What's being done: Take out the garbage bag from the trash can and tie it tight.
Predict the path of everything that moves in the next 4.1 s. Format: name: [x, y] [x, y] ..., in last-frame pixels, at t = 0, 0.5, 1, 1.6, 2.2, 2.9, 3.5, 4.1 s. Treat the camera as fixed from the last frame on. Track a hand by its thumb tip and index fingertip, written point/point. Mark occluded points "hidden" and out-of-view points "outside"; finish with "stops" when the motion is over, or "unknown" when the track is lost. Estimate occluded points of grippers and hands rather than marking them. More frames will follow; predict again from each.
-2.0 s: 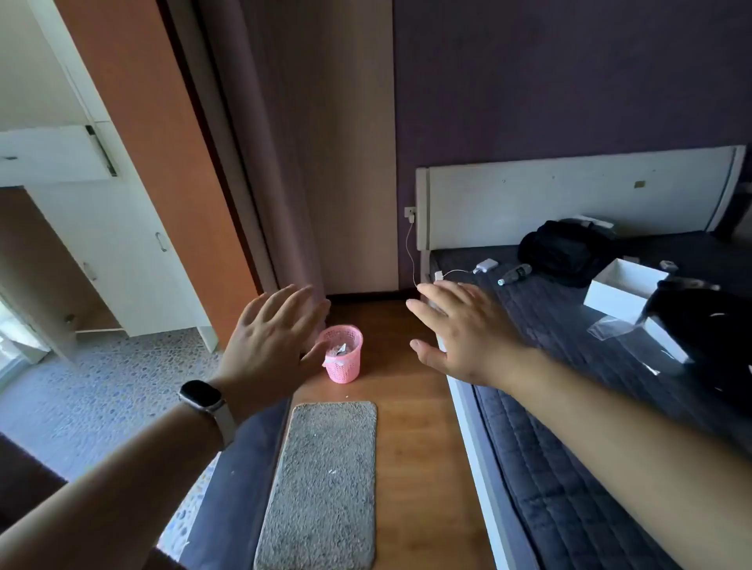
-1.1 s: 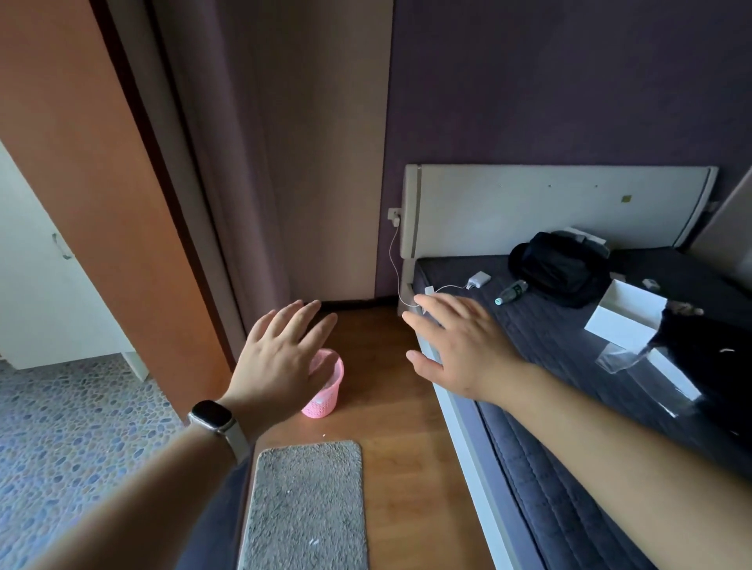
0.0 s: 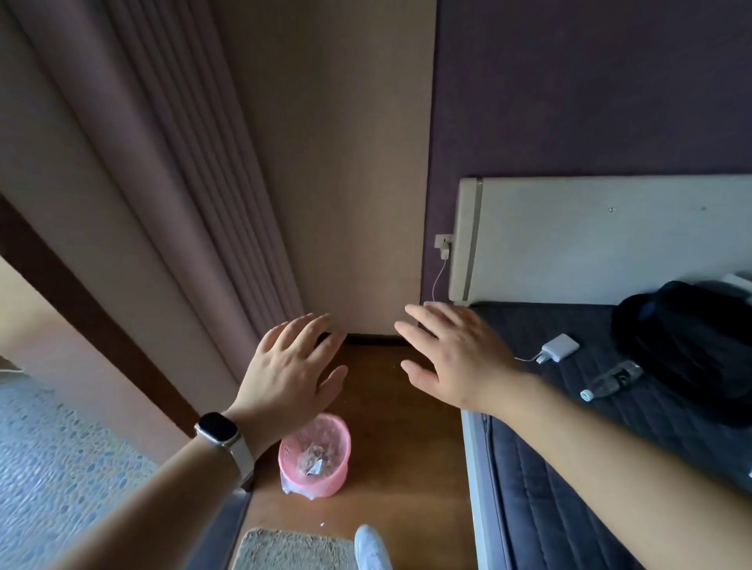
left hand: [340, 370]/[336, 335] [304, 273]/[302, 257] [240, 296]/[225, 287] [282, 341]/[267, 343] [336, 445]/[319, 441] [329, 467]/[316, 472] [301, 478]/[294, 488] [300, 486]/[303, 487]
right hand: [408, 363]/[405, 326] [346, 264]/[343, 247] [278, 268]/[267, 256] [301, 315]/[286, 312] [349, 401]/[335, 399] [352, 412]/[337, 408] [328, 416]/[320, 410] [329, 417]/[335, 415]

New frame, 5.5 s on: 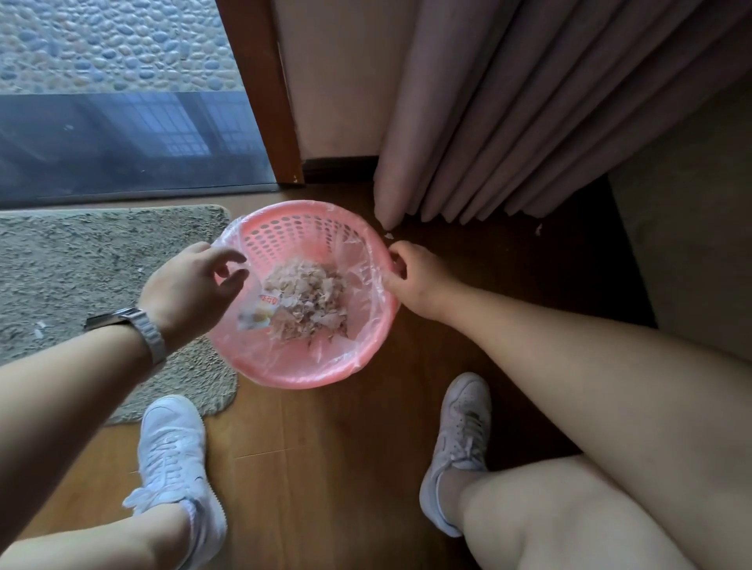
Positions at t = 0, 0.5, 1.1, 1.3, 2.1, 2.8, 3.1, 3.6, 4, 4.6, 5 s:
translucent white garbage bag: [304, 296] [312, 297] [309, 299] [309, 299] [308, 300] [340, 299] [360, 301] [330, 335] [307, 313] [311, 284] [320, 290]
left hand: [246, 267]/[246, 257] [265, 262]/[268, 265] [282, 268]/[280, 268] [305, 304]/[273, 303] [264, 296]/[258, 305] [330, 260]/[328, 263] [327, 251]/[336, 249] [246, 210]/[229, 227] [232, 180]/[218, 188] [281, 161]/[278, 139] [306, 183]/[306, 173]
right hand: [382, 272]/[387, 261] [386, 254]/[393, 262] [380, 260]/[391, 257] [379, 279]/[388, 271] [385, 274]/[393, 282] [383, 276]/[391, 282] [412, 277]/[425, 285] [382, 242]/[389, 268] [312, 176]/[319, 200] [297, 171]/[314, 129] [303, 174]/[304, 173]

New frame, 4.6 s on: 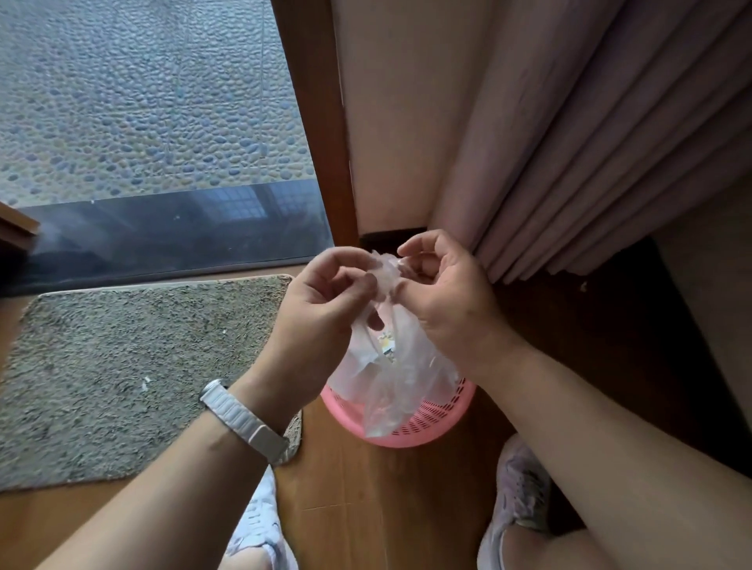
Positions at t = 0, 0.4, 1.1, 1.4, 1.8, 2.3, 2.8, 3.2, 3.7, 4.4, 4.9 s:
translucent white garbage bag: [390, 362] [398, 368] [412, 369] [417, 373] [412, 374] [408, 375] [404, 367] [403, 359] [401, 328] [385, 328] [379, 339]
left hand: [377, 280]/[378, 269] [396, 296]/[394, 287] [382, 283]/[378, 293] [437, 319]/[391, 302] [412, 314]/[385, 309] [405, 318]/[376, 313] [403, 309]/[382, 299] [391, 285]/[387, 287] [337, 260]/[335, 262] [299, 278]/[293, 275] [350, 273]/[346, 269]
right hand: [383, 281]/[398, 254] [390, 285]/[390, 283] [422, 264]/[424, 272] [424, 262]/[429, 266] [413, 290]/[412, 290] [408, 334]/[402, 336] [400, 308]/[399, 284] [404, 293]/[398, 282] [427, 254]/[429, 257] [470, 272]/[475, 260] [421, 254]/[419, 257]

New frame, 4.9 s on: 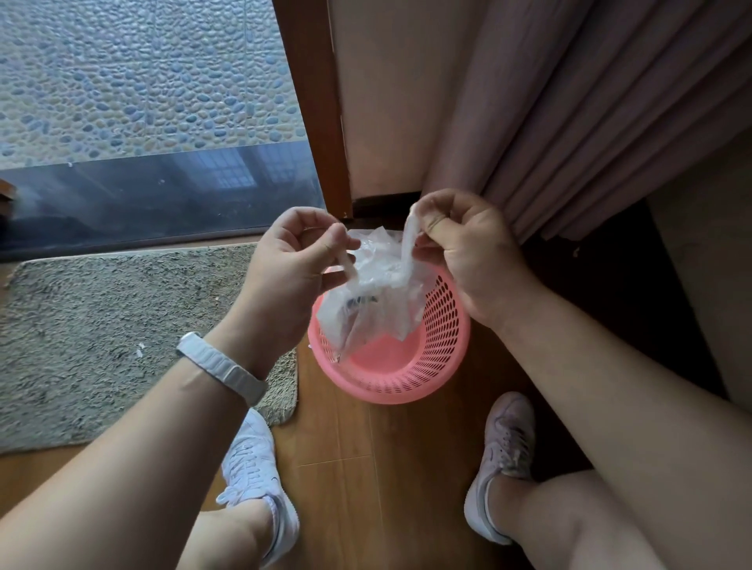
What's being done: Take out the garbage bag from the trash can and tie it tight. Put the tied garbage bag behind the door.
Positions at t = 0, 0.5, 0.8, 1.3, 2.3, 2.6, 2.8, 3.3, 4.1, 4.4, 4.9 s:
translucent white garbage bag: [372, 294] [374, 320] [367, 291] [345, 221] hidden hidden hidden hidden hidden hidden hidden
left hand: [343, 227]/[339, 223] [389, 250]/[384, 238] [372, 226]/[366, 226] [341, 134]/[342, 136] unknown
right hand: [416, 209]/[414, 211] [386, 238]/[375, 228] [368, 268]/[368, 231] [345, 208]/[347, 187] unknown

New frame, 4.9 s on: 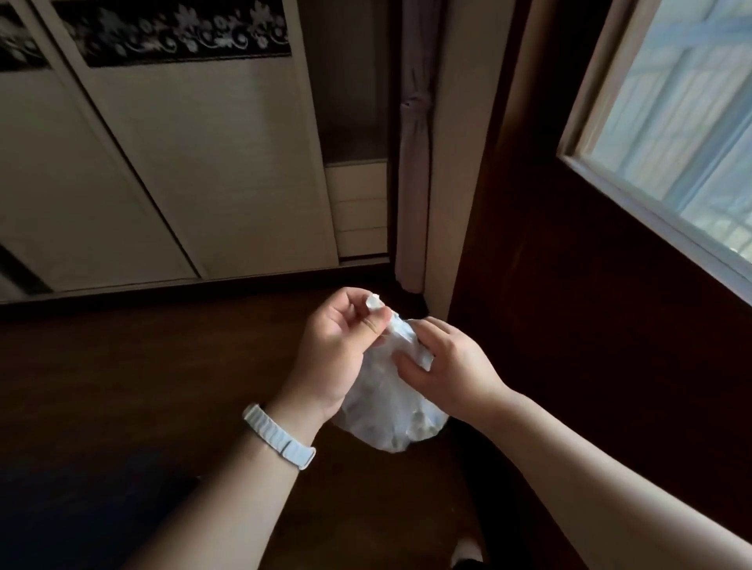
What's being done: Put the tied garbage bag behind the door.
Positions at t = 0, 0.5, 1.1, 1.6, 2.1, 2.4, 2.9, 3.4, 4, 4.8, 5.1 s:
translucent white garbage bag: [388, 397] [366, 242] [297, 192] [205, 166] [150, 150] [118, 132] [56, 145] outside outside outside outside
left hand: [388, 311]/[385, 310] [359, 189]/[355, 194] [282, 150]/[281, 153] [191, 130]/[191, 134] [130, 124]/[132, 126] [95, 109]/[97, 110] [20, 124]/[23, 124] outside outside outside outside
right hand: [396, 354]/[400, 337] [361, 231]/[372, 226] [288, 180]/[289, 169] [202, 156]/[203, 155] [137, 141]/[137, 141] [110, 132]/[103, 120] [39, 139]/[31, 136] outside outside outside outside

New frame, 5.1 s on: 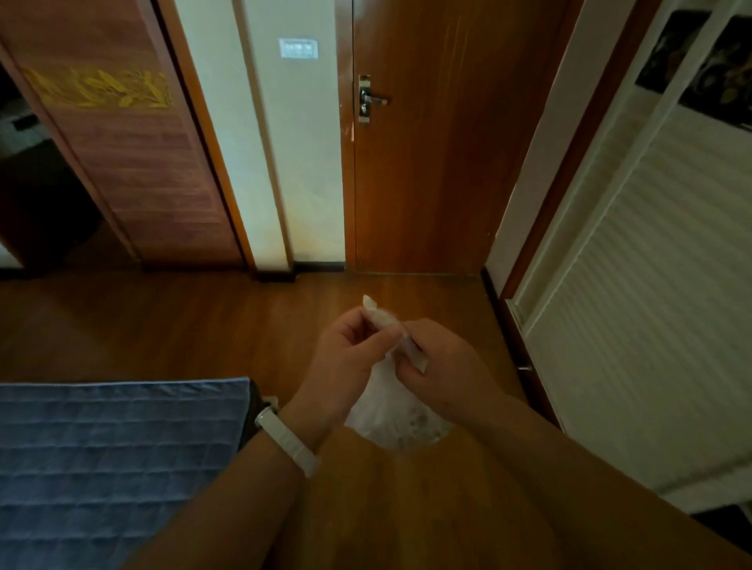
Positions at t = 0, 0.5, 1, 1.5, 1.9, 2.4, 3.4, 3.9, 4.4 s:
translucent white garbage bag: [391, 405] [355, 274] [366, 178] [332, 157] [301, 137] [300, 140] [313, 215] [316, 249] [313, 237]
left hand: [394, 329]/[400, 326] [354, 222]/[359, 224] [359, 141]/[364, 143] [328, 125]/[332, 127] [301, 109]/[305, 112] [301, 124]/[304, 124] [311, 209]/[314, 208] [315, 247]/[317, 246] [308, 237]/[308, 235]
right hand: [389, 352]/[386, 334] [355, 241]/[353, 234] [363, 160]/[361, 155] [330, 139]/[330, 135] [304, 123]/[304, 120] [301, 131]/[301, 131] [317, 222]/[316, 218] [320, 254]/[319, 250] [322, 236]/[324, 236]

